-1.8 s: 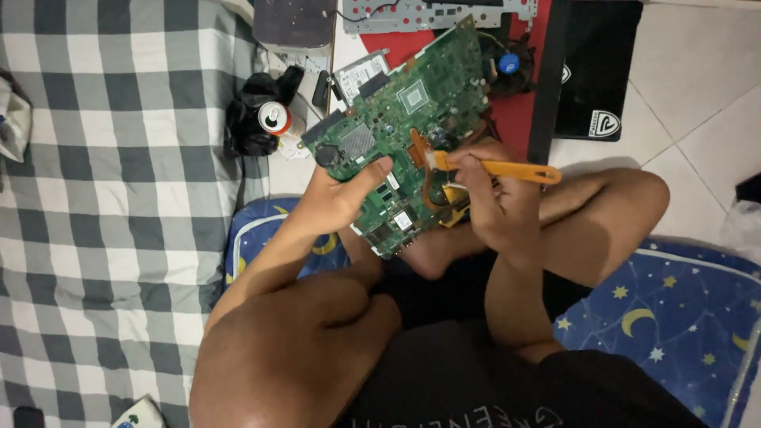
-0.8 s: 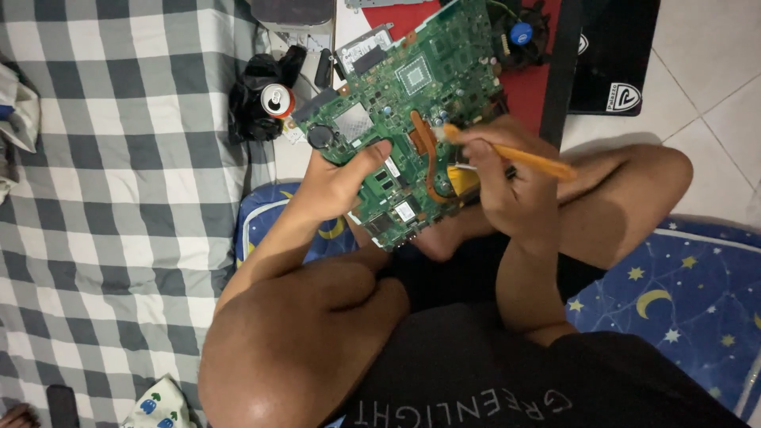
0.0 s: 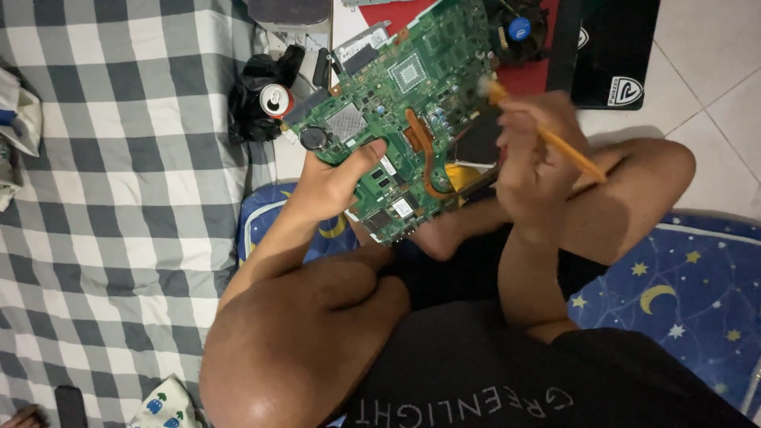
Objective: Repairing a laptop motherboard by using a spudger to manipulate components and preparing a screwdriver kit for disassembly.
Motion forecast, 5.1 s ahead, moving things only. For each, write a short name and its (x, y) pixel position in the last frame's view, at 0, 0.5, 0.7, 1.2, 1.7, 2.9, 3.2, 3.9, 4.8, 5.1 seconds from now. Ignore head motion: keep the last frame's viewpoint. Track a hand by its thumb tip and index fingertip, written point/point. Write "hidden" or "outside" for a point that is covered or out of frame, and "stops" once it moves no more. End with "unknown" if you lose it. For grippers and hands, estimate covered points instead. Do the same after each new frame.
green laptop motherboard: (394, 121) (398, 126) (402, 125) (411, 129) stops
orange-handled cleaning brush: (545, 133) (537, 144) (561, 134) (525, 139) (520, 140) (546, 117) stops
left hand: (370, 155)/(371, 162) (374, 154)/(367, 165) (377, 157)/(366, 168) (385, 157)/(364, 170) (388, 154)/(356, 170) (372, 167)/(382, 158) (372, 168)/(382, 159) (376, 163)/(383, 154) (378, 162)/(389, 167) (379, 156)/(394, 148)
right hand: (525, 110)/(504, 109) (502, 129)/(484, 129) (547, 110)/(527, 101) (512, 126)/(492, 113) (500, 130)/(494, 125) (531, 100)/(521, 97) stops

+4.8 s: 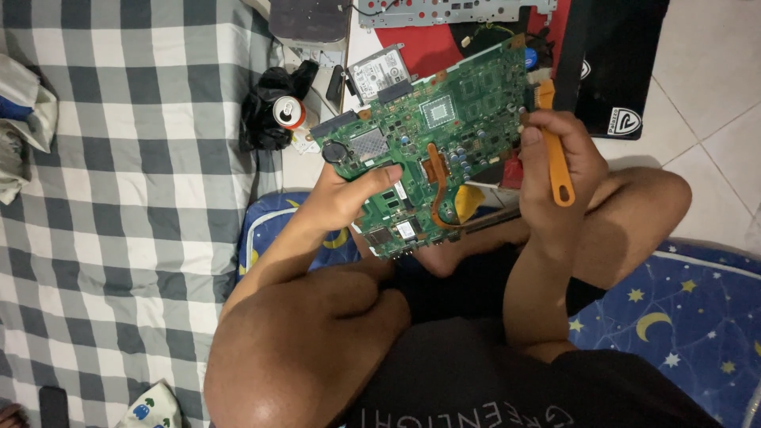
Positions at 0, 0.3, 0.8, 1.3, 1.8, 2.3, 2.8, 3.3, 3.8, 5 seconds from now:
green laptop motherboard: (422, 145) (422, 145) (422, 146) (432, 166) (429, 167) (429, 166) (433, 176) (428, 172) (429, 170) (424, 164)
orange-handled cleaning brush: (553, 140) (552, 140) (577, 134) (529, 157) (491, 181) (518, 162) (495, 171) (500, 171) (543, 154) (531, 157)
left hand: (389, 175)/(398, 180) (390, 169)/(404, 163) (385, 169)/(398, 145) (408, 177)/(428, 156) (404, 171)/(429, 151) (402, 169)/(429, 147) (406, 174)/(434, 152) (407, 172)/(436, 155) (400, 180)/(421, 159) (389, 175)/(405, 157)
right hand: (535, 123)/(528, 119) (533, 126)/(527, 122) (558, 122)/(553, 115) (532, 140)/(496, 158) (479, 160)/(457, 182) (515, 142)/(482, 158) (490, 147)/(459, 168) (507, 160)/(476, 181) (543, 126)/(508, 146) (535, 131)/(494, 149)

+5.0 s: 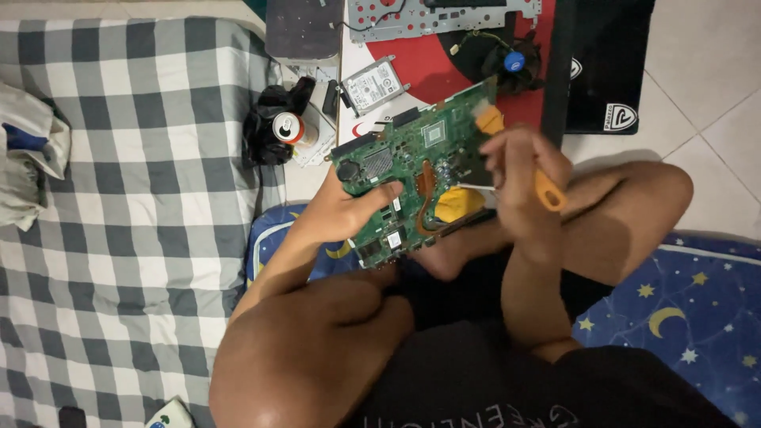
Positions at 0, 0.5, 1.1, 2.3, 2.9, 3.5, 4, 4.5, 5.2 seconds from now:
green laptop motherboard: (416, 170) (419, 166) (416, 169) (399, 130) (388, 118) (364, 109) (370, 115) (382, 134) (396, 153)
orange-handled cleaning brush: (520, 157) (479, 180) (506, 165) (555, 173) (545, 177) (462, 190) (480, 163) (497, 157) (499, 159)
left hand: (383, 183)/(398, 165) (394, 178)/(410, 170) (393, 178)/(414, 160) (413, 167)/(432, 166) (361, 161)/(368, 122) (371, 145)/(366, 124) (380, 157)/(381, 146) (386, 162)/(395, 143) (389, 178)/(405, 164)
right hand: (521, 132)/(484, 152) (466, 156)/(445, 182) (501, 140)/(471, 163) (535, 145)/(513, 108) (528, 139)/(517, 134) (441, 191)/(420, 174) (453, 164)/(432, 155) (478, 150)/(459, 133) (467, 158)/(453, 152)

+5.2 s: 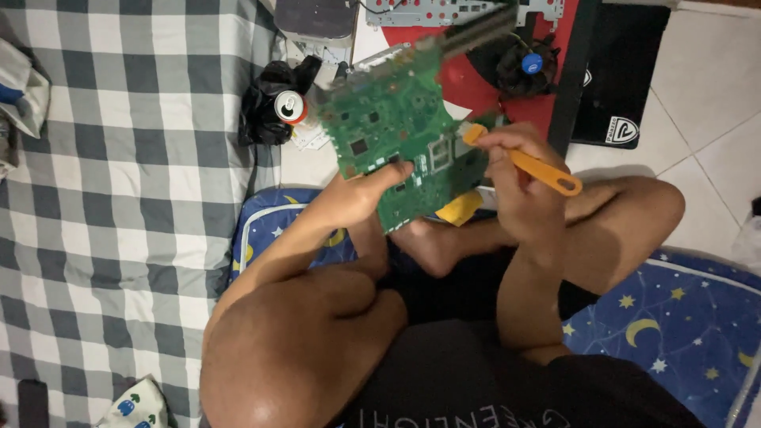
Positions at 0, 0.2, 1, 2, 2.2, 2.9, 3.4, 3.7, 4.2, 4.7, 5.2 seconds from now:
green laptop motherboard: (410, 143) (434, 177) (431, 197) (423, 174) (424, 181) (431, 172) (431, 177) (431, 170) (402, 120) (396, 110) (401, 110)
orange-handled cleaning brush: (520, 159) (486, 185) (512, 169) (540, 158) (624, 162) (582, 190) (569, 166) (547, 162) (583, 140) (579, 180) (607, 165)
left hand: (401, 168)/(418, 156) (423, 186)/(443, 186) (439, 197)/(444, 191) (408, 183)/(424, 185) (408, 196)/(425, 178) (404, 196)/(420, 186) (411, 192)/(432, 184) (415, 185)/(431, 181) (419, 161)/(454, 149) (430, 181)/(446, 165) (430, 190)/(455, 173)
right hand: (487, 155)/(473, 147) (457, 172)/(445, 170) (477, 158)/(465, 161) (516, 142)/(501, 139) (622, 141)/(606, 143) (572, 177)/(570, 156) (550, 148)/(534, 141) (531, 143)/(519, 138) (580, 125)/(568, 120) (583, 146)/(536, 182) (623, 138)/(563, 166)

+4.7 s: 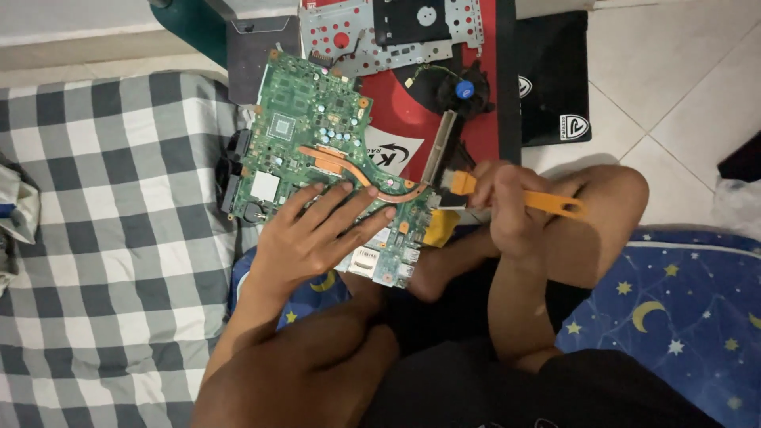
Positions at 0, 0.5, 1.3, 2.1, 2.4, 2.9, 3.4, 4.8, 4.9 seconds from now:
green laptop motherboard: (331, 169) (334, 169) (321, 167) (388, 174) (426, 210) (413, 260) (414, 250) (406, 202) (405, 203)
orange-handled cleaning brush: (514, 195) (536, 177) (519, 190) (499, 175) (533, 164) (500, 169) (521, 147) (394, 208) (399, 199)
left hand: (376, 225)/(388, 207) (376, 233)/(396, 214) (359, 211)/(383, 193) (387, 222)/(381, 166) (342, 195)/(319, 147) (361, 247)/(400, 205) (394, 245)/(408, 194) (411, 217)/(410, 172) (410, 216)/(409, 173)
right hand: (507, 165)/(479, 203) (541, 151)/(501, 184) (521, 167)/(480, 190) (466, 161)/(461, 154) (496, 158)/(491, 155) (477, 181)/(471, 174) (500, 134)/(489, 122) (394, 200)/(377, 191) (398, 196)/(379, 186)

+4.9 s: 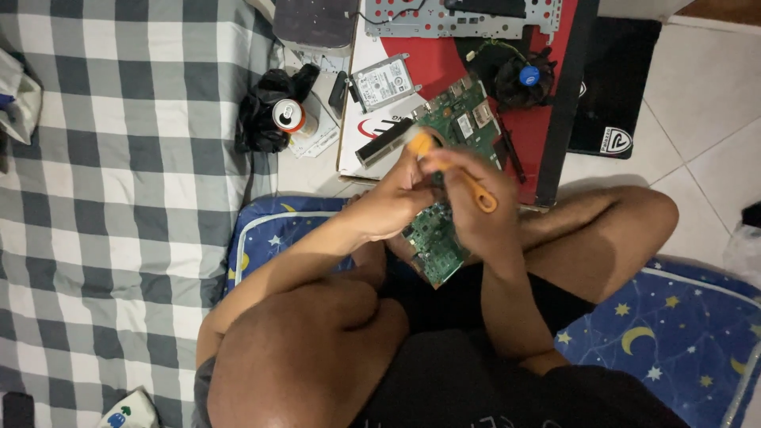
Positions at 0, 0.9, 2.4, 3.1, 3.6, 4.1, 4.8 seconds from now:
green laptop motherboard: (449, 178) (452, 165) (454, 99) (503, 82) (505, 78) (518, 78) (518, 85)
orange-handled cleaning brush: (452, 171) (450, 196) hidden hidden hidden hidden hidden
left hand: (451, 192)/(462, 147) (439, 188)/(448, 171) (385, 153)/(410, 74) (393, 153)/(422, 94) (396, 173)/(428, 96) (359, 180)/(414, 98) (376, 193)/(422, 101)
right hand: (451, 169)/(433, 153) (448, 184)/(426, 179) (512, 197)/(497, 174) (532, 197)/(560, 148) (521, 192)/(561, 140) (526, 192)/(568, 137) (532, 199)/(581, 150)

